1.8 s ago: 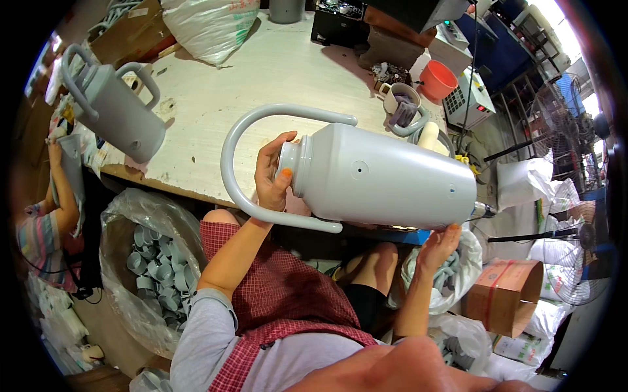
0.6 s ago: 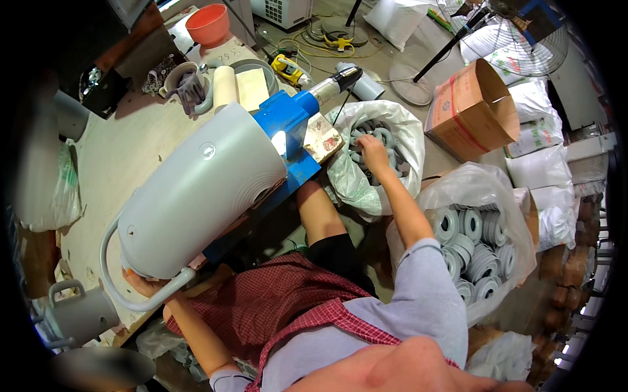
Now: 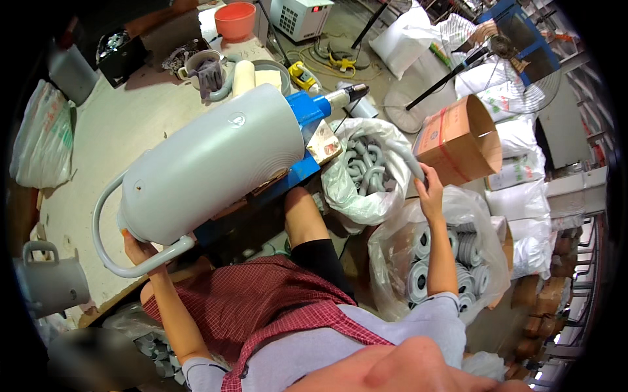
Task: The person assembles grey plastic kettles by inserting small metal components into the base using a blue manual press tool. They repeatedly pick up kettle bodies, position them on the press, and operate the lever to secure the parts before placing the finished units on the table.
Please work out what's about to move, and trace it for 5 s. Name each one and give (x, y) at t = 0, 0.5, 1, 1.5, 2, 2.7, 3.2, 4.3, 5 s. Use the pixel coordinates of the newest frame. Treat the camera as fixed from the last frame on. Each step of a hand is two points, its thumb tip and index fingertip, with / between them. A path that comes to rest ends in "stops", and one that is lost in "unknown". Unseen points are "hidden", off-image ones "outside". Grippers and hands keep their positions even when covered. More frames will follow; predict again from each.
grey plastic kettle body: (211, 165) (200, 165) (176, 187) (185, 184) (191, 184) (193, 184) (166, 186) (146, 269) (153, 266)
grey plastic side handle: (407, 159) (289, 105) (181, 141) (148, 158) (147, 161) (150, 164) (131, 129) (90, 259) (99, 247)
left hand: (123, 233)/(129, 218) (145, 219)/(156, 206) (150, 222)/(153, 210) (146, 225)/(154, 210) (143, 217)/(154, 212) (151, 221)/(150, 208) (117, 227)/(135, 217) (122, 353)/(124, 332) (123, 352)/(123, 330)
right hand: (414, 177)/(416, 160) (295, 123)/(288, 88) (204, 148)/(185, 146) (148, 179)/(136, 156) (154, 178)/(137, 166) (154, 179)/(140, 166) (127, 196)/(121, 161) (261, 162)/(259, 157) (153, 184)/(153, 175)

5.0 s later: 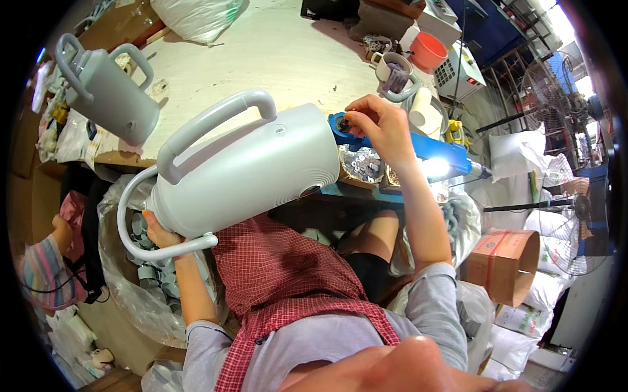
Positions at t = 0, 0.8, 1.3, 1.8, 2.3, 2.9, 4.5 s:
grey plastic kettle body: (247, 171) (239, 177) (248, 169) (255, 160) (289, 140) (295, 144) (268, 141)
grey plastic side handle: (211, 116) (201, 127) (205, 117) (219, 101) (278, 87) (283, 88) (258, 83)
left hand: (141, 213)/(159, 196) (139, 222)/(156, 207) (143, 217)/(160, 200) (145, 202)/(165, 188) (167, 161)/(192, 153) (187, 154)/(205, 149) (178, 156)/(178, 153)
right hand: (348, 117)/(350, 112) (371, 163)/(368, 159) (361, 119)/(358, 111) (368, 125)/(358, 111) (386, 147)/(396, 124) (393, 136)/(400, 111) (329, 108)/(326, 90)

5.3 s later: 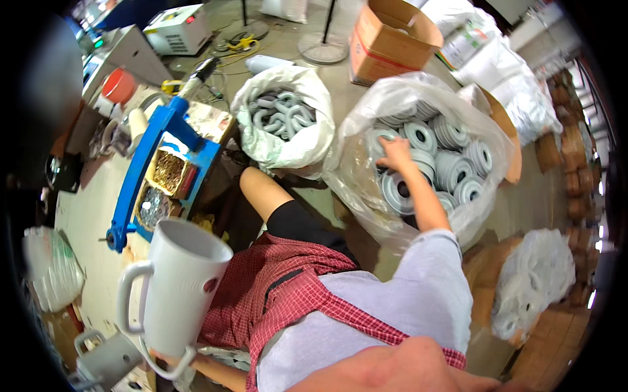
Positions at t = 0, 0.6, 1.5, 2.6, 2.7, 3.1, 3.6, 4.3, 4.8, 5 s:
grey plastic kettle body: (182, 289) (190, 268) (176, 321) (198, 298) (190, 305) (184, 320) (116, 362) (118, 355) (104, 359) (104, 359)
grey plastic side handle: (126, 294) (135, 258) (169, 337) (181, 329) (166, 318) (158, 326) (87, 341) (87, 331) (76, 340) (76, 340)
round grey kettle base: (385, 145) (199, 211) (193, 234) (223, 225) (218, 237) (199, 240) hidden hidden hidden hidden
left hand: (157, 330)/(157, 326) (168, 322)/(166, 312) outside/(182, 387) (175, 388)/(163, 367) (169, 377)/(159, 355) outside/(173, 381) (90, 387)/(100, 391) unknown
right hand: (382, 159)/(384, 137) (232, 245)/(200, 205) (190, 243)/(189, 234) (201, 185)/(183, 171) (204, 198)/(183, 183) (196, 243)/(196, 244) (206, 230)/(206, 231) (223, 251)/(217, 245) (177, 164)/(173, 161) (173, 161)/(169, 159)

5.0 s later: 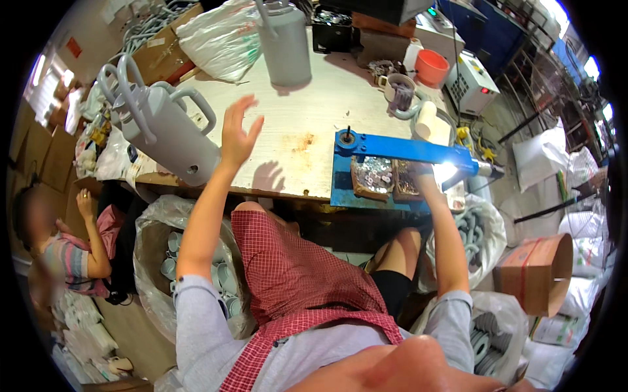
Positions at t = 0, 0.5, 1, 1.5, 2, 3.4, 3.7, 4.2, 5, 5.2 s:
grey plastic kettle body: (286, 46) (290, 57) (271, 78) (234, 125) (224, 204) (262, 160) (347, 136) (372, 135) (377, 139) (388, 139)
left hand: (257, 118)/(252, 102) (298, 19)/outside (226, 48)/(219, 43) (175, 128)/(165, 123) (151, 235)/(158, 218) (184, 194)/(195, 180) (271, 154)/(264, 139) (295, 147)/(290, 135) (297, 148)/(293, 137) (292, 149)/(287, 139)
right hand: (407, 163)/(408, 158) (408, 163)/(409, 158) (400, 169)/(400, 166) (342, 126)/(350, 126) (362, 146)/(361, 138) (366, 160)/(368, 140) (440, 170)/(442, 162) (456, 171)/(456, 163) (454, 170)/(455, 161) (449, 171)/(451, 164)

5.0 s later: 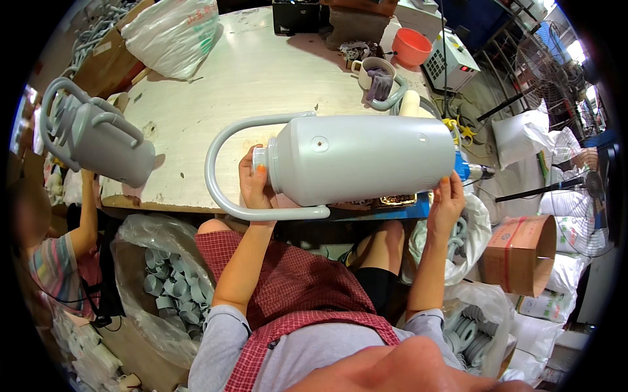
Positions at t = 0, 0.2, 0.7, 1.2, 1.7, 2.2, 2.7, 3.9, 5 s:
grey plastic kettle body: (361, 159) (360, 160) (339, 151) (351, 161) (343, 157) (334, 161) (332, 163) (236, 201) (253, 219)
grey plastic side handle: hidden hidden (452, 218) (491, 208) (382, 139) (346, 132) (350, 131) (173, 147) (208, 171)
left hand: (264, 166)/(258, 148) (258, 164)/(251, 149) (229, 158)/(237, 151) (242, 162)/(254, 156) (292, 174)/(288, 163) (298, 171)/(288, 159) (299, 175)/(289, 160) (138, 243)/(153, 226) (158, 258)/(172, 245)
right hand: (445, 178)/(446, 167) (439, 178)/(440, 168) (450, 219)/(459, 216) (489, 219)/(504, 206) (383, 152)/(372, 120) (348, 145)/(339, 121) (347, 147)/(341, 123) (394, 195)/(392, 187) (366, 184)/(364, 176)

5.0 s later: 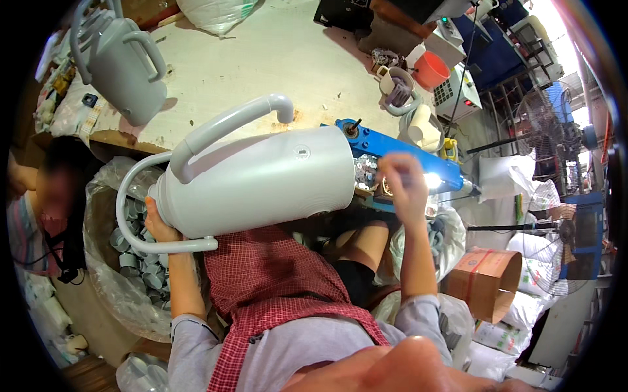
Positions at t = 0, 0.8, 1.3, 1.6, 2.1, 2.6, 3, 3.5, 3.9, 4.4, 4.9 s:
grey plastic kettle body: (257, 181) (260, 179) (242, 177) (246, 181) (254, 175) (304, 137) (305, 138) (299, 142) stops
grey plastic side handle: (226, 122) (223, 118) (193, 119) (200, 125) (210, 119) (295, 84) (293, 84) (309, 86) stops
left hand: (147, 200)/(164, 189) (146, 200)/(166, 189) (137, 210)/(156, 197) (138, 209)/(158, 197) (142, 199)/(162, 188) (180, 141)/(203, 139) (192, 138)/(211, 138) (195, 139)/(216, 142) (192, 134)/(213, 142) (192, 131)/(210, 134) (192, 129)/(210, 131)
right hand: (384, 167)/(383, 160) (361, 120)/(362, 118) (360, 176)/(357, 171) (367, 174)/(364, 168) (372, 126)/(373, 115) (396, 158)/(396, 155) (398, 153)/(404, 143) (362, 101)/(362, 77) (368, 113)/(366, 93) (366, 117)/(366, 97) (372, 110)/(369, 92)

